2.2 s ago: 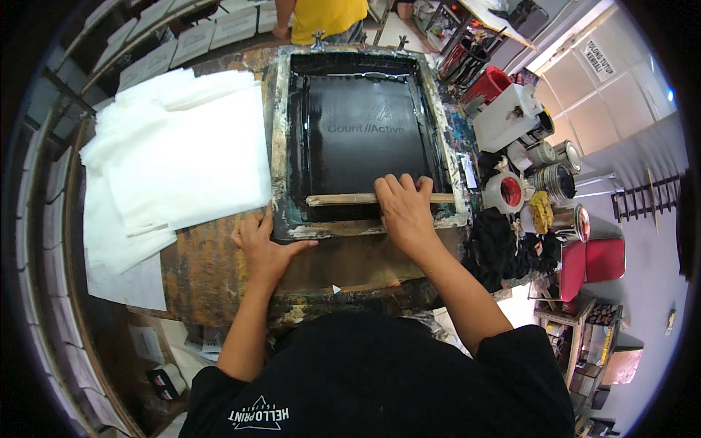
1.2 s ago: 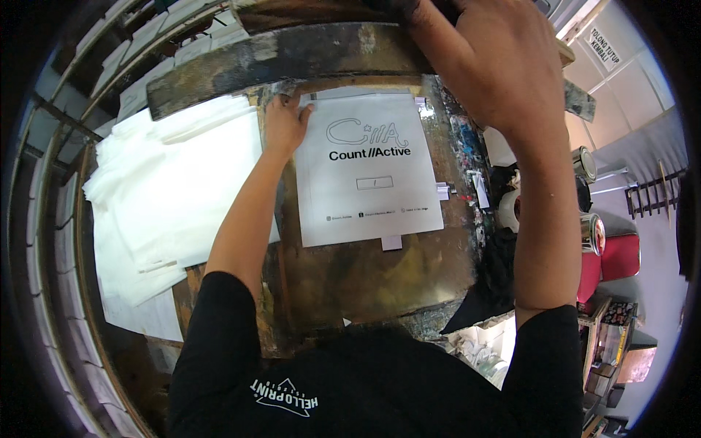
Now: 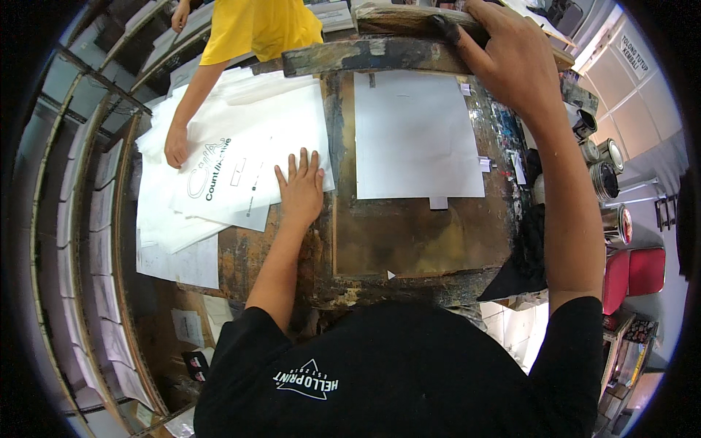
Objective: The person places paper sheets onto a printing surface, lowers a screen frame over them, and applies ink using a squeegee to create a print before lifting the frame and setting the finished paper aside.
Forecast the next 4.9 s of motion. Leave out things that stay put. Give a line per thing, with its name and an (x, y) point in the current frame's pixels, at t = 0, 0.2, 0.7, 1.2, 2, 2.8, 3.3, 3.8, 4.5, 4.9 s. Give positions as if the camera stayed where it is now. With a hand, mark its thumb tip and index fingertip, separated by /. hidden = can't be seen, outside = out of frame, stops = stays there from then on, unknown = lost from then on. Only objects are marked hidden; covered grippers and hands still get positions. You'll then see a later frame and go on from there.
wooden screen printing frame: (405, 53) (398, 36) (339, 30) (340, 30) (421, 135) (418, 135) (424, 105) (393, 20) (397, 47) (407, 61)
wooden squeegee: (466, 27) (469, 14) outside (428, 109) (437, 192) (421, 88) (458, 136) outside (454, 10) (464, 28)
white sheet: (301, 131) (289, 134) (421, 140) (425, 137) hidden hidden (405, 185) (418, 142) (256, 155) (236, 143)
left hand: (319, 171)/(312, 153) (308, 154)/(304, 146) (467, 220)/(449, 160) (483, 222)/(465, 162) (368, 235)/(331, 193) (366, 240)/(329, 192) (345, 175)/(302, 140) (367, 87)/(360, 80) (182, 171)/(181, 174) (314, 191)/(293, 159)
right hand: (444, 19)/(477, 35) outside/(474, 25) outside/(479, 33) outside/(477, 24) (444, 203)/(438, 180) (432, 103)/(422, 77) (454, 146)/(466, 121) outside/(475, 0) (453, 4)/outside (453, 19)/outside

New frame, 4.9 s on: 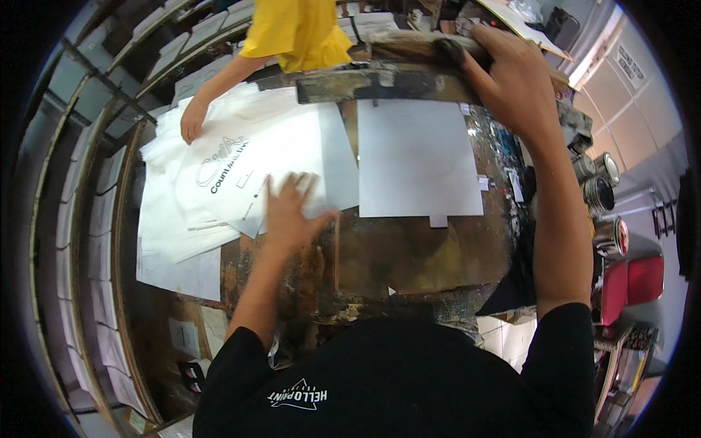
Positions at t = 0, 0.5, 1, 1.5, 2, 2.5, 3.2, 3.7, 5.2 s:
wooden screen printing frame: (411, 83) (394, 65) (413, 103) (424, 130) (415, 152) (415, 152) (415, 152) (411, 103) (409, 77)
wooden squeegee: (466, 53) (407, 37) (432, 107) (443, 151) (416, 85) (419, 105) (436, 198) (449, 74) (453, 47)
white sheet: (307, 148) (421, 157) (421, 159) hidden hidden hidden hidden (419, 173) (222, 182)
white sheet: hidden hidden (254, 162) (254, 162) (254, 162) (254, 162) (254, 162) (254, 162) (288, 146)
left hand: (317, 208)/(297, 176) (463, 255)/(454, 198) (465, 259)/(461, 205) (368, 217)/(325, 170) (376, 261)/(333, 210) (371, 258)/(336, 212) (372, 242)/(336, 203) (333, 131)/(322, 118) (304, 189)/(296, 171)
right hand: (456, 44)/(468, 24) (438, 20)/(478, 54) unknown

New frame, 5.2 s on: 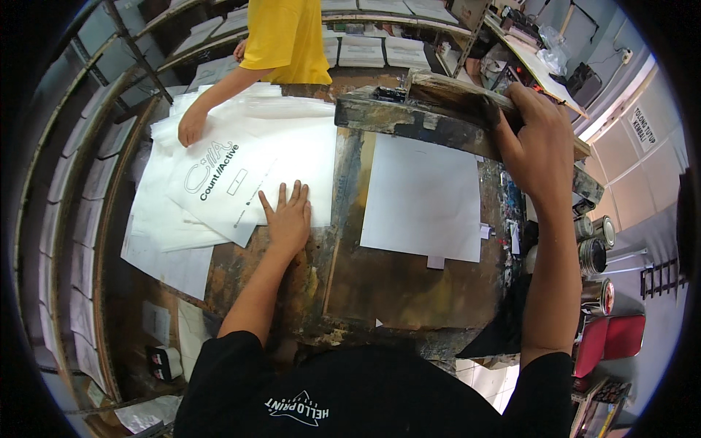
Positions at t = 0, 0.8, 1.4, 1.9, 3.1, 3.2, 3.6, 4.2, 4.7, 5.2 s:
wooden screen printing frame: (438, 118) (410, 77) (440, 97) (437, 188) (431, 190) (431, 190) (455, 147) (435, 80) (438, 114) (440, 117)
wooden squeegee: (491, 101) (478, 89) (466, 77) (445, 215) (441, 186) (445, 226) (494, 127) (497, 111) (499, 99) (501, 102)
white sheet: (301, 159) (435, 198) (436, 197) hidden hidden hidden (452, 204) (420, 186) (236, 186) (236, 186)
white sheet: hidden (264, 167) (264, 167) (264, 167) (264, 167) (264, 167) (264, 167) (264, 167) (264, 167) (308, 166)
left hand: (308, 205)/(303, 185) (444, 288)/(438, 230) (461, 290)/(459, 231) (373, 270)/(344, 220) (363, 280)/(332, 227) (371, 273)/(337, 222) (350, 146)/(320, 121) (355, 114)/(348, 119) (172, 184)/(162, 186) (303, 181)/(303, 177)
right hand: (492, 108)/(509, 82) (489, 62)/(514, 83) (481, 60)/(513, 102) (449, 230)/(451, 199) (446, 198)/(444, 170) (450, 238)/(449, 212) (480, 123)/(504, 116) (477, 37)/(509, 76) (492, 96)/(511, 77) (492, 90)/(511, 75)

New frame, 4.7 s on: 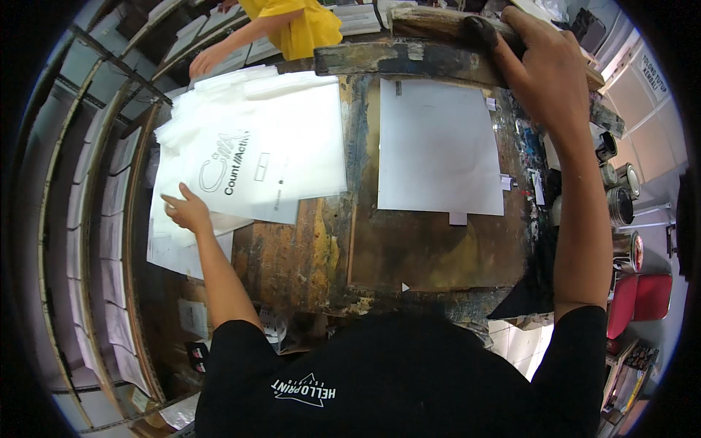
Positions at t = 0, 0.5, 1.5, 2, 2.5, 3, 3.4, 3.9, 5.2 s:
wooden screen printing frame: (433, 61) (436, 63) (436, 40) (440, 134) (439, 147) (439, 147) (439, 147) (448, 108) (433, 74)
wooden squeegee: (493, 35) (496, 37) (438, 12) (463, 164) (442, 80) (448, 124) (454, 202) (484, 104) (493, 48)
white sheet: (323, 137) (324, 135) (454, 149) hidden hidden hidden hidden (449, 181) (449, 181)
left hand: (183, 180)/(174, 184) (312, 153)/(312, 149) (492, 244)/(488, 182) (388, 235)/(353, 185) (387, 257)/(349, 203) (384, 251)/(352, 201) (383, 244)/(350, 198) (322, 151)/(304, 117) (319, 174)/(312, 151)
right hand: (484, 32)/(501, 12) (483, 26)/(500, 10) outside/(521, 45) (468, 182)/(460, 143) (446, 89)/(441, 73) (452, 133)/(449, 117) (461, 206)/(453, 195) (472, 118)/(499, 99) (486, 42)/(499, 19)

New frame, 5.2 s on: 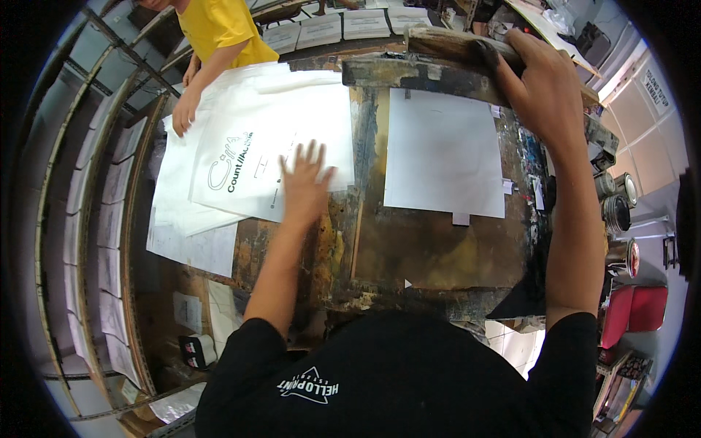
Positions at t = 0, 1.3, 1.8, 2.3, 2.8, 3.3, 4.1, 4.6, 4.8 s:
wooden screen printing frame: (444, 79) (419, 47) (457, 145) (447, 149) (447, 149) (462, 147) (416, 43) (435, 67) (444, 75)
wooden squeegee: (502, 57) (450, 25) (469, 162) (457, 170) (448, 91) (472, 182) (488, 111) (496, 49) (500, 53)
white sheet: (323, 131) (450, 155) hidden hidden hidden hidden (446, 159) (323, 146) (277, 153)
left hand: (326, 170)/(320, 148) (487, 254)/(486, 195) (393, 221)/(359, 174) (387, 250)/(357, 198) (383, 250)/(351, 198) (398, 207)/(354, 160) (398, 91)/(393, 91) (225, 182)/(227, 189) (210, 176)/(199, 181)
right hand: (496, 51)/(509, 30) (477, 23)/(516, 54) (474, 177)/(472, 145) (463, 171)/(457, 162) (451, 97)/(445, 79) (471, 196)/(476, 173) (471, 5)/(503, 39) (471, 30)/(508, 58) (478, 41)/(509, 64)

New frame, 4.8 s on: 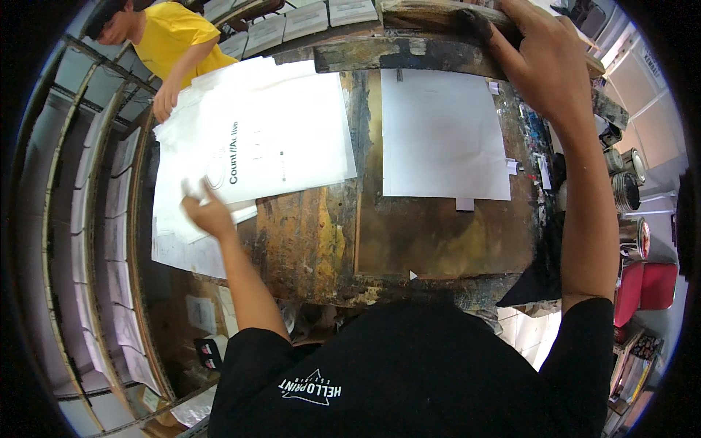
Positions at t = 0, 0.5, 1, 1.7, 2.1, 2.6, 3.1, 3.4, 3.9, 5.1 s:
wooden screen printing frame: (433, 53) (430, 46) (465, 21) (453, 120) (443, 136) (443, 136) (443, 136) (453, 129) (440, 45) (444, 38)
wooden squeegee: (493, 24) (451, 17) (463, 88) (466, 144) (445, 61) (445, 87) (462, 192) (471, 188) (491, 9) (494, 13)
white sheet: (326, 120) (429, 136) (464, 129) hidden hidden hidden hidden hidden (450, 137) (241, 158)
left hand: (204, 181)/(194, 187) (466, 229)/(451, 169) (497, 244)/(495, 187) (394, 211)/(348, 162) (394, 241)/(350, 184) (392, 242)/(355, 190) (390, 231)/(353, 185) (401, 214)/(358, 169) (388, 80)/(381, 76) (340, 158)/(328, 160)
right hand: (466, 12)/(505, 37) outside/(501, 28) (482, 4)/(528, 50) (477, 162)/(466, 128) (451, 68)/(443, 50) (449, 93)/(442, 75) (467, 191)/(461, 182) (455, 202)/(470, 179) outside/(511, 24) (473, 8)/(511, 40)

